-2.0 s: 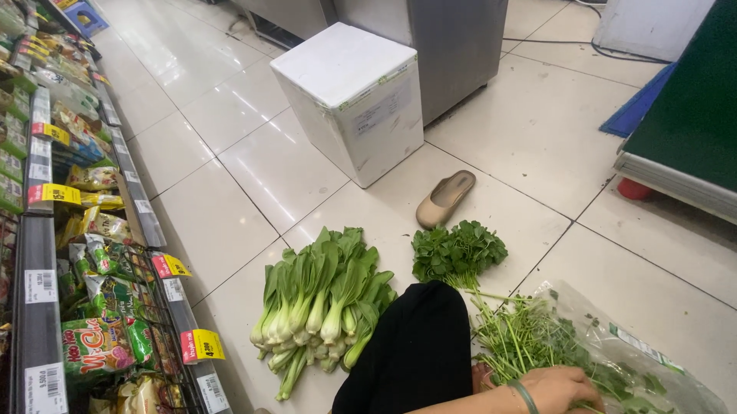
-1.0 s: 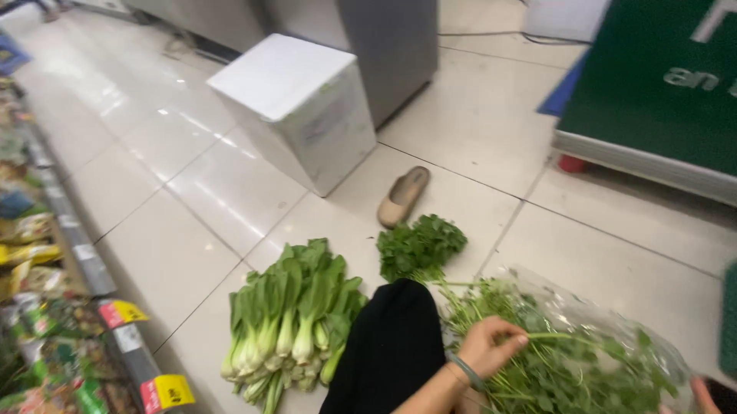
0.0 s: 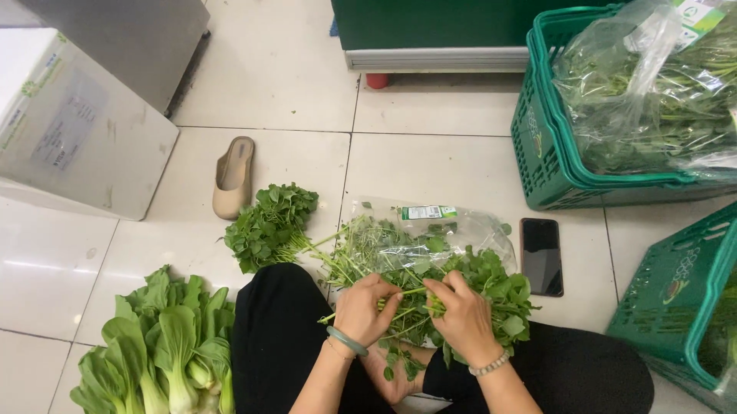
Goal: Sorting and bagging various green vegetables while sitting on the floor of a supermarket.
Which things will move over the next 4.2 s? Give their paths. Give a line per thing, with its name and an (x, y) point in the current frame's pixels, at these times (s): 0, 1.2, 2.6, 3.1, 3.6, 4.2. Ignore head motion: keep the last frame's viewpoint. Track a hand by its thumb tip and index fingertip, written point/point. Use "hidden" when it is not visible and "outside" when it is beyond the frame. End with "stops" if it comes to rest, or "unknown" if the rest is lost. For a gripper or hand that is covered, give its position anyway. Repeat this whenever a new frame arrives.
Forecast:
bunch of leafy greens: (484, 301) (499, 331) (585, 373) (524, 366) (504, 306) (485, 316)
leafy green sprig: hidden hidden hidden (435, 258) (421, 285) hidden
left hand: (397, 298)/(396, 295) (439, 295)/(446, 285) (424, 287)/(423, 280) (411, 267)/(413, 263) (395, 294)/(394, 292) (375, 309)/(373, 307)
right hand: (433, 305)/(426, 284) (483, 301)/(480, 286) (693, 371)/(667, 372) (557, 311)/(544, 312) (441, 290)/(437, 274) (440, 288)/(444, 280)

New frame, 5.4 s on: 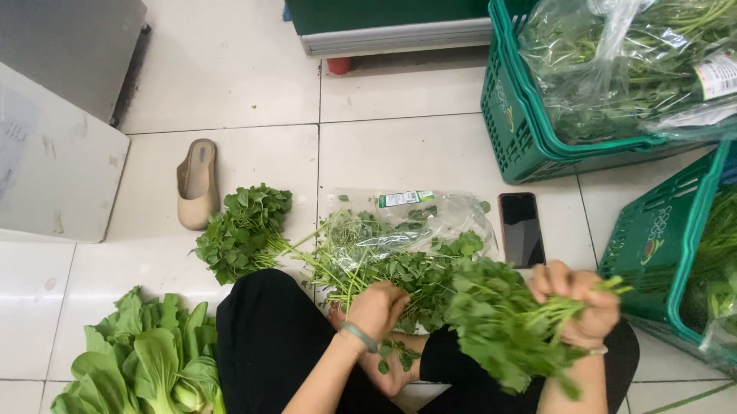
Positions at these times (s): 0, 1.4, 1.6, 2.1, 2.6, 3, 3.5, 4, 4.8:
bunch of leafy greens: (524, 320) (471, 323) (481, 322) (479, 305) (473, 330) (503, 340) (451, 350) (499, 331) (472, 337)
leafy green sprig: hidden (419, 284) (428, 281) (407, 303) hidden hidden hidden hidden hidden
leafy green sprig: hidden hidden hidden hidden hidden hidden hidden (424, 300) (413, 336)
left hand: (407, 303)/(403, 305) (410, 296)/(404, 306) (395, 295)/(406, 292) (397, 302)/(395, 315) (376, 281)/(385, 283) (372, 273)/(380, 278) (385, 294)/(377, 267) (405, 308)/(407, 306) (404, 336)/(400, 340)
right hand: (584, 295)/(567, 302) (444, 286)/(446, 265) (450, 285)/(449, 274) (430, 318)/(419, 298) (478, 287)/(472, 293) (432, 331)/(431, 322) (428, 303)/(434, 310) (445, 296)/(453, 290) (422, 340)/(422, 333)

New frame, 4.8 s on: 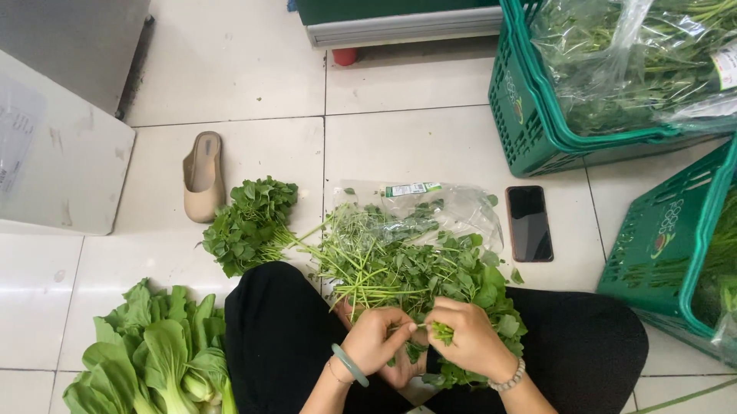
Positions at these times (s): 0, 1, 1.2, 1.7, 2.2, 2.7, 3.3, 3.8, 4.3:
bunch of leafy greens: (481, 328) (575, 347) (576, 348) (569, 345) (544, 344) (531, 340) (517, 321) (503, 312) (493, 317)
leafy green sprig: hidden hidden hidden hidden (449, 279) (467, 264) (463, 289) (430, 309) (423, 325)
left hand: (413, 327)/(408, 331) (470, 305)/(473, 293) (414, 246)/(417, 254) (441, 267)/(448, 257) (418, 268)/(424, 259) (432, 282)/(434, 270) (448, 286)/(452, 283) (423, 306)/(420, 305) (416, 323)/(407, 331)
right hand: (430, 331)/(431, 324) (647, 303)/(635, 309) (649, 303)/(637, 310) (640, 298)/(628, 301) (581, 295)/(569, 299) (544, 294)/(540, 288) (481, 290)/(474, 273) (438, 317)/(431, 289) (424, 336)/(432, 319)

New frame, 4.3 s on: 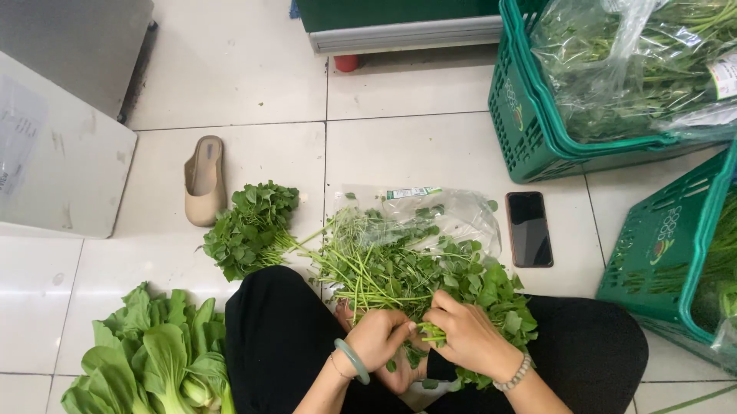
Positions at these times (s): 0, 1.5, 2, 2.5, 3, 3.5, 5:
bunch of leafy greens: (489, 322) (499, 345) (514, 339) (509, 333) (484, 339) (598, 375) (513, 334)
leafy green sprig: hidden (484, 267) (499, 285) (436, 335) hidden hidden hidden
left hand: (414, 327)/(404, 335) (456, 276)/(451, 270) (439, 310)/(439, 301) (426, 329)/(424, 326) (424, 331)/(421, 333) (432, 293)/(439, 287) (431, 333)/(425, 334)
right hand: (421, 340)/(430, 324) (496, 297)/(493, 287) (545, 280)/(537, 279) (458, 345)/(441, 325) (504, 314)/(497, 318) (702, 369)/(676, 372) (438, 349)/(447, 334)

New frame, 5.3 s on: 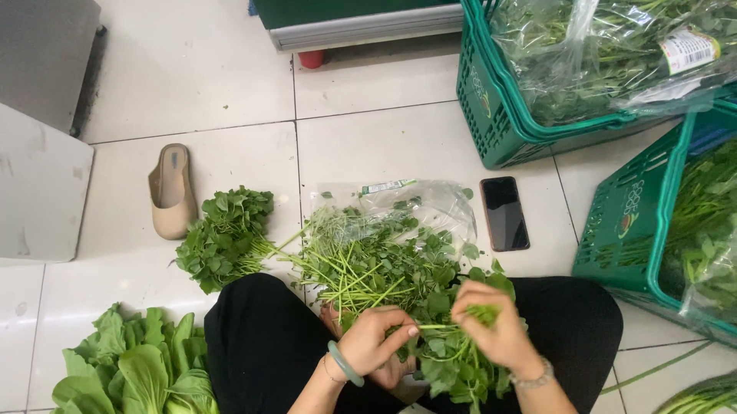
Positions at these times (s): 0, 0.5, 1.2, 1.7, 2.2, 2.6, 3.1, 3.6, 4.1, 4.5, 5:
bunch of leafy greens: (470, 339) (576, 364) (514, 354) (474, 332) (480, 336) (468, 343) (498, 310) (493, 314) (470, 338) (471, 330) (553, 361)
leafy green sprig: hidden hidden (398, 260) (421, 288) (397, 300) (411, 299) (427, 288) (412, 288) (406, 343) hidden hidden
left hand: (413, 329)/(411, 330) (427, 280)/(426, 273) (372, 275)/(377, 256) (400, 297)/(404, 284) (376, 292)/(376, 293) (389, 306)/(393, 293) (371, 308)/(374, 292) (376, 310)/(377, 301) (391, 351)/(388, 348) (423, 349)/(418, 349) (423, 272)/(426, 264)
right hand: (460, 320)/(462, 322) (699, 362)/(673, 362) (553, 337)/(539, 338) (441, 302)/(443, 281) (452, 298)/(454, 282) (441, 307)/(441, 290) (459, 288)/(457, 276) (432, 306)/(429, 287) (417, 351)/(414, 345) (502, 305)/(491, 308) (658, 345)/(633, 352)

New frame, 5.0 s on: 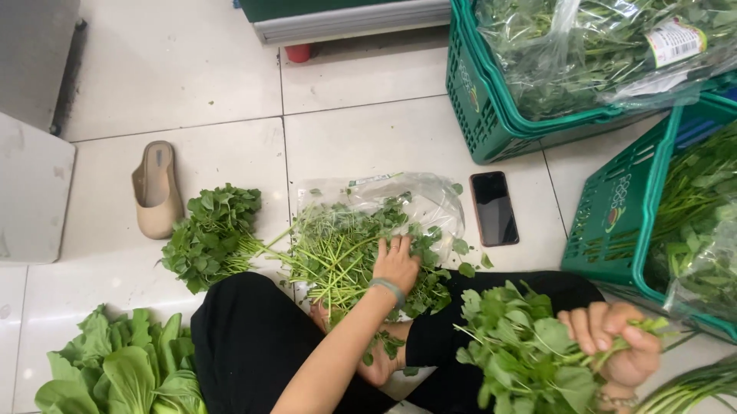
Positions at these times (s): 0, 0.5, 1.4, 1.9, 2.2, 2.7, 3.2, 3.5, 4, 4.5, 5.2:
bunch of leafy greens: (536, 351) (503, 345) (483, 305) (462, 304) (449, 311) (439, 330) (543, 352) (528, 362) (496, 359) (466, 306) (479, 308)
leafy green sprig: hidden (349, 244) (411, 278) (387, 311) (387, 323) hidden hidden hidden hidden hidden hidden
leafy green sprig: hidden hidden hidden hidden hidden hidden hidden hidden (382, 240) (399, 272) (397, 280)
left hand: (410, 265)/(413, 258) (359, 258)/(360, 245) (366, 303)/(367, 295) (374, 313)/(376, 313) (377, 327)/(376, 331) (397, 324)/(394, 324) (397, 276)/(402, 263) (409, 288)/(415, 280) (368, 264)/(371, 253) (377, 275)/(385, 285) (363, 289)/(373, 277)
right hand: (637, 334)/(613, 341) (575, 315)/(556, 323) (448, 274)/(444, 257) (388, 329)/(391, 304) (395, 332)/(392, 319) (457, 298)/(452, 305) (668, 337)/(645, 344) (610, 335)/(590, 340) (522, 314)/(511, 320) (420, 274)/(416, 264) (447, 262)/(449, 263)

